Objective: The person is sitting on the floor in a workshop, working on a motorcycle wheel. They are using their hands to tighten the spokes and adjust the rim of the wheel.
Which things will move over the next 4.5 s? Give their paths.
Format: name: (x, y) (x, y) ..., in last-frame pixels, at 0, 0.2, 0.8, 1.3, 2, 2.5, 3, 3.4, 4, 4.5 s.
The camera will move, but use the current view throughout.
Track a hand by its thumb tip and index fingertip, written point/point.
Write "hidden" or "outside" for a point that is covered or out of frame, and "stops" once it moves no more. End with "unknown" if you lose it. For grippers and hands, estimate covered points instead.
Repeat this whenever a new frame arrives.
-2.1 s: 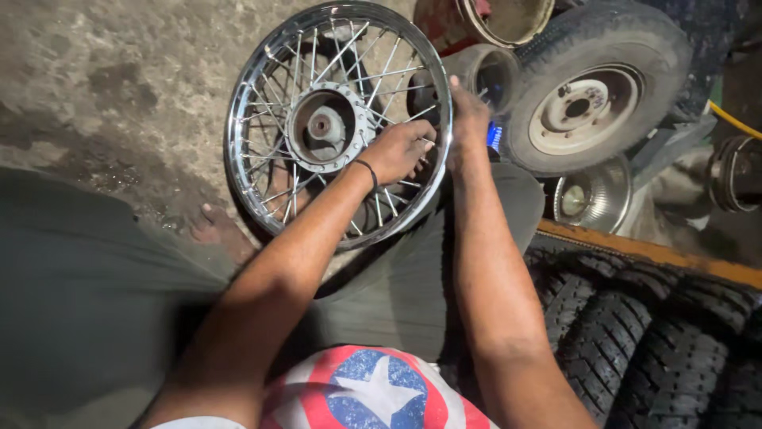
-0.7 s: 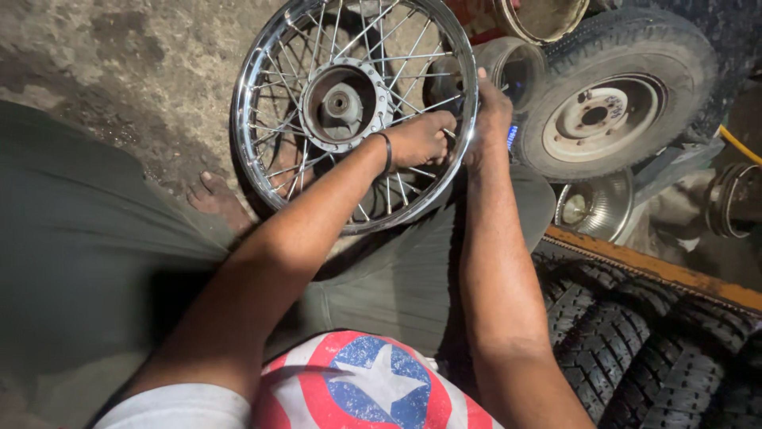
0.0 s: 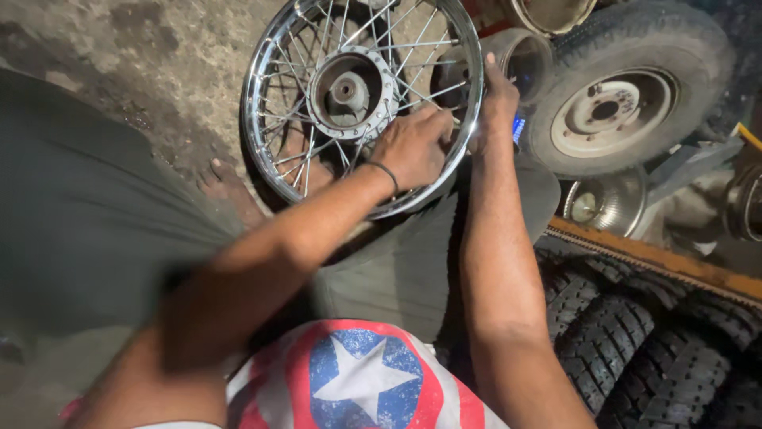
chrome spoked motorcycle wheel: (361, 95) (359, 98) (358, 107) (281, 108) (213, 68) (207, 83) (207, 83) (206, 82) (256, 103) (346, 136)
small metal spoke wrench: (448, 129) (433, 160) (432, 166) (411, 65) (159, 34) (132, 40) (140, 44) (156, 48) (335, 141) (420, 185)
left hand: (436, 153)/(444, 136) (429, 168)/(433, 162) (443, 168)/(427, 168) (292, 57)/(297, 56) outside outside/(95, 3) outside/(104, 13) outside/(113, 11) (237, 99)/(242, 101) (423, 193)/(430, 183)
right hand: (490, 52)/(472, 67) (487, 59)/(469, 71) (488, 66)/(468, 78) (387, 70)/(379, 66) (150, 47)/(141, 8) (125, 60)/(128, 40) (125, 60)/(127, 46) (137, 64)/(138, 53) outside/(280, 18) (457, 104)/(448, 106)

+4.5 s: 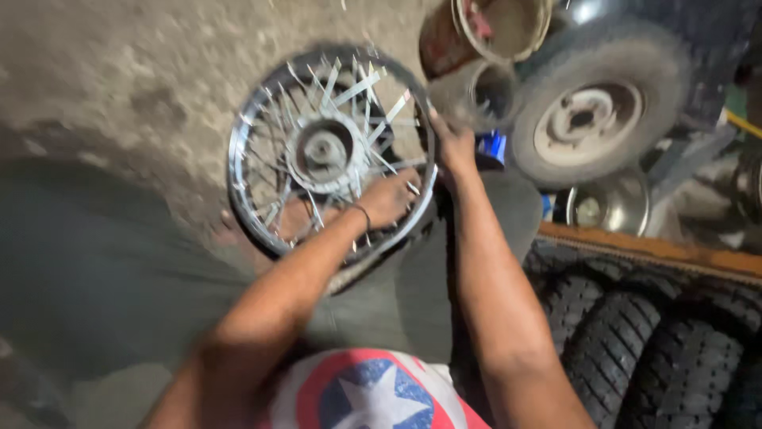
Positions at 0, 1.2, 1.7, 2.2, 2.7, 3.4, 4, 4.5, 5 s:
chrome spoked motorcycle wheel: (332, 153) (319, 147) (318, 147) (319, 146) (310, 144) (312, 145) (322, 144) (200, 120) (181, 122)
small metal spoke wrench: (412, 188) (397, 178) (397, 176) (382, 177) (378, 190) (372, 206) (311, 164) (234, 111) (102, 117)
left hand: (416, 195)/(421, 184) (404, 180)/(402, 181) (399, 182)/(401, 175) (389, 178)/(389, 168) (387, 192)/(384, 200) (373, 210)/(374, 205) (380, 179)/(374, 169) (100, 52)/(139, 69) (44, 64)/(76, 90)
right hand: (430, 103)/(425, 109) (415, 90)/(410, 110) (414, 89)/(409, 111) (410, 88)/(412, 108) (400, 86)/(400, 105) (399, 82)/(398, 105) (417, 75)/(399, 76) (231, 130)/(225, 104) (99, 131)/(79, 100)

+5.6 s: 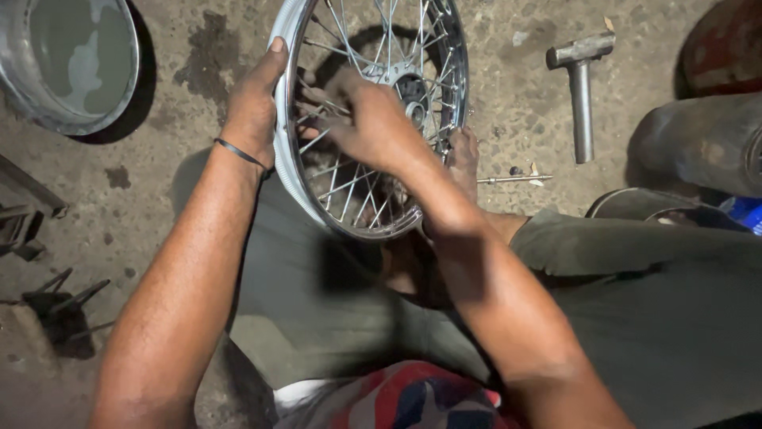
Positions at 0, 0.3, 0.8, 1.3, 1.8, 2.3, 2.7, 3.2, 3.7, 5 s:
small metal spoke wrench: (332, 107) (335, 105) (317, 116) (328, 128) (334, 108) (312, 139) (340, 110) (307, 139) (313, 137) (305, 155)
left hand: (276, 43)/(303, 72) (280, 39)/(299, 66) (279, 38)/(297, 68) (280, 37)/(296, 66) (280, 35)/(296, 68) (278, 32)/(296, 57) (280, 33)/(297, 64) (281, 26)/(298, 56) stops
right hand: (324, 124)/(330, 96) (341, 113)/(339, 106) (319, 121)/(322, 105) (319, 142)/(313, 127) (330, 117)/(337, 113) (313, 155)/(324, 152) (337, 116)/(336, 113) (302, 151)/(327, 141) (313, 144)/(329, 140) (314, 159)/(307, 139)

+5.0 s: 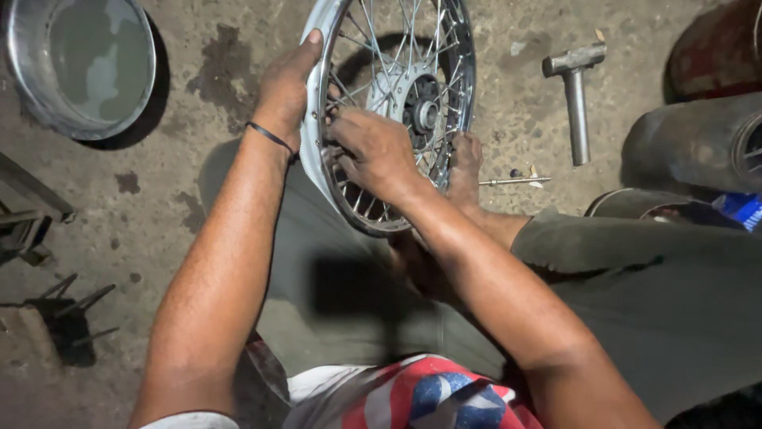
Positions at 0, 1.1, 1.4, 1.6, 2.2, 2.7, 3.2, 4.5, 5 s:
small metal spoke wrench: (332, 150) (333, 148) (334, 153) (334, 151) (363, 166) (337, 170) (334, 168) (333, 121) (333, 119)
left hand: (315, 33)/(327, 60) (318, 32)/(328, 62) (318, 30)/(327, 59) (317, 32)/(327, 62) (308, 37)/(321, 62) (306, 36)/(319, 61) (309, 36)/(323, 62) (304, 19)/(323, 27) (305, 15)/(327, 32)
right hand: (339, 155)/(335, 134) (342, 144)/(338, 123) (335, 147)/(334, 125) (337, 145)/(333, 120) (353, 148)/(351, 124) (333, 176)/(324, 156) (335, 168)/(320, 150) (336, 135)/(329, 115) (333, 129)/(335, 108)

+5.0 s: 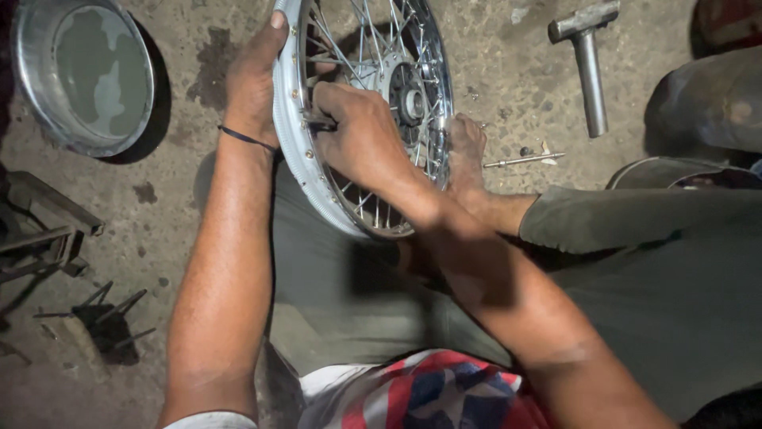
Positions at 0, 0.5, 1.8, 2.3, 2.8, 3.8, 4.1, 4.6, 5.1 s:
chrome spoked motorcycle wheel: (366, 105) (364, 107) (376, 110) (374, 104) (382, 107) (546, 136) (550, 140) (543, 128) (542, 125)
small metal spoke wrench: (319, 120) (365, 96) (372, 68) (386, 119) (370, 113) (654, 170) (650, 168) (646, 166) (649, 175)
left hand: (276, 13)/(305, 27) (274, 21)/(303, 24) (327, 77)/(361, 82) (318, 85)/(335, 97) (333, 117)/(347, 112) (678, 164)/(670, 164) (658, 181)/(673, 177) (650, 173)/(664, 167) (657, 175)/(672, 164)
right hand: (320, 131)/(319, 109) (362, 109)/(354, 83) (378, 59)/(388, 61) (399, 131)/(393, 122) (360, 125)/(359, 110) (736, 89)/(710, 98) (736, 92)/(726, 84) (733, 91)/(707, 104) (732, 98)/(706, 99)

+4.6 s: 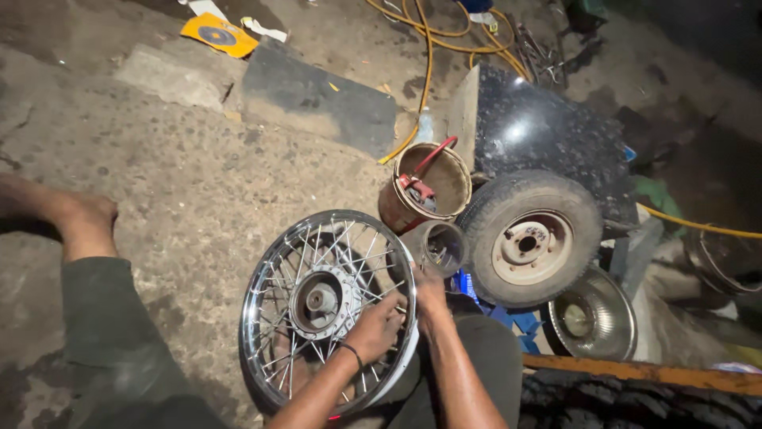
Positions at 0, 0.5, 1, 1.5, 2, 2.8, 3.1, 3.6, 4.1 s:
left hand: (400, 317)/(405, 310) (403, 317)/(407, 307) (400, 324)/(402, 303) (406, 316)/(410, 312) (404, 317)/(406, 307) (401, 324)/(398, 318) (400, 323)/(401, 336) (402, 320)/(403, 335) (405, 321)/(410, 331)
right hand: (411, 260)/(406, 269) (413, 263)/(405, 266) (418, 270)/(410, 269) (421, 273)/(413, 273) (416, 263)/(411, 257) (414, 260)/(409, 262) (410, 262)/(405, 265) (411, 260)/(407, 265) (417, 263)/(411, 268)

